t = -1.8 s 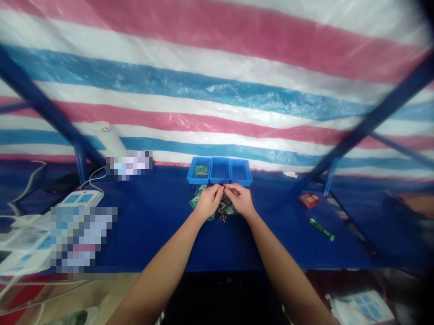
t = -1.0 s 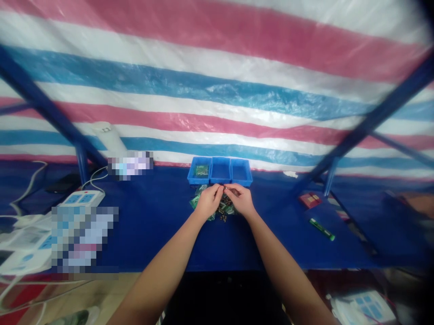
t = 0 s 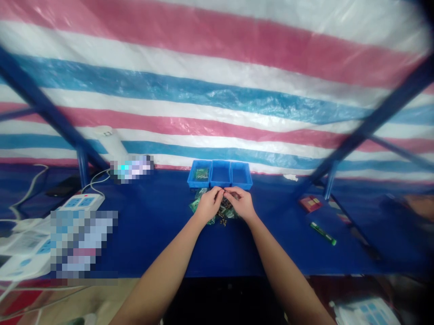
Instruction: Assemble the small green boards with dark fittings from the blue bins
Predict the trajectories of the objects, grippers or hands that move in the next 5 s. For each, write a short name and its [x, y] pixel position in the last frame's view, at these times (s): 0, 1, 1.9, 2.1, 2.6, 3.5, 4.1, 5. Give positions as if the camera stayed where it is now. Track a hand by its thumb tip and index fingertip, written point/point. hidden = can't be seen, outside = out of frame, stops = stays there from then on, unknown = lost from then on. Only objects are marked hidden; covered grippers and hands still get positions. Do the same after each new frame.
small green circuit board: [223, 190] [226, 189] [226, 191] [225, 191] [226, 190] [224, 191] [221, 189] [215, 187]
left hand: [223, 193]/[224, 196] [225, 194]/[228, 189] [226, 195]/[225, 192] [225, 196]/[225, 194] [225, 195]/[226, 192] [224, 195]/[225, 193] [221, 193]/[222, 193] [217, 190]/[216, 188]
right hand: [226, 194]/[225, 190] [229, 192]/[225, 189] [228, 192]/[227, 194] [227, 193]/[227, 191] [229, 190]/[228, 190] [227, 193]/[225, 191] [227, 193]/[225, 190] [237, 187]/[233, 186]

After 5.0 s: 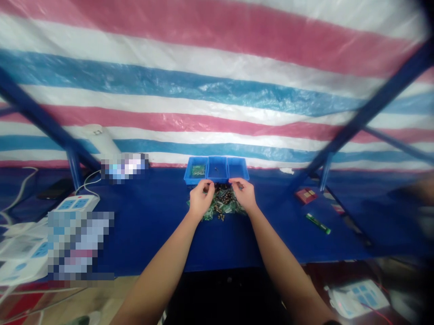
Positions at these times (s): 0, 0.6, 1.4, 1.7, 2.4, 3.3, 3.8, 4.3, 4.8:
small green circuit board: [211, 183] [214, 185] [222, 187] stops
left hand: [213, 186]/[212, 184] [216, 187]/[215, 186] [221, 191]/[222, 187] [219, 189]/[221, 187] [219, 189]/[220, 188] [218, 188]/[220, 188] [219, 189]/[220, 186] [219, 189]/[220, 189] [218, 189]/[220, 191]
right hand: [233, 183]/[229, 181] [225, 191]/[223, 190] [225, 186]/[224, 185] [223, 189]/[221, 185] stops

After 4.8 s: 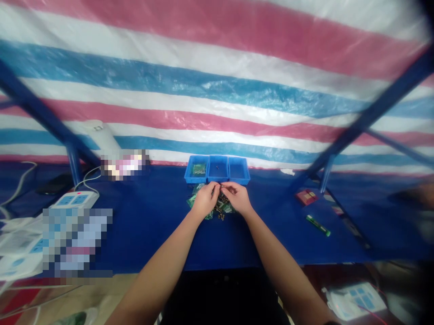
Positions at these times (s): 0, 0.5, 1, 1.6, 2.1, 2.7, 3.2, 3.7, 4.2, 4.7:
left hand: [219, 188]/[220, 190] [220, 188]/[221, 185] [219, 187]/[220, 191] [219, 188]/[220, 185] [220, 189]/[222, 184] [220, 189]/[222, 185] [213, 185]/[215, 182] [213, 185]/[214, 182] [214, 186]/[216, 183] [220, 189]/[222, 186]

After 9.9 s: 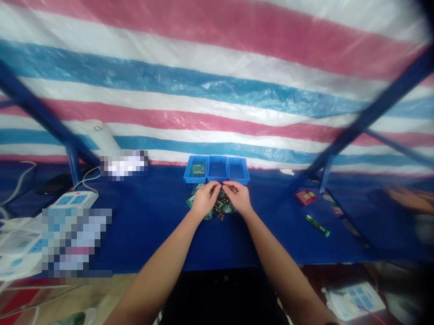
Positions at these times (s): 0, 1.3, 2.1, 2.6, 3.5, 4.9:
right hand: [225, 187]/[223, 183] [241, 178]/[243, 175] unknown

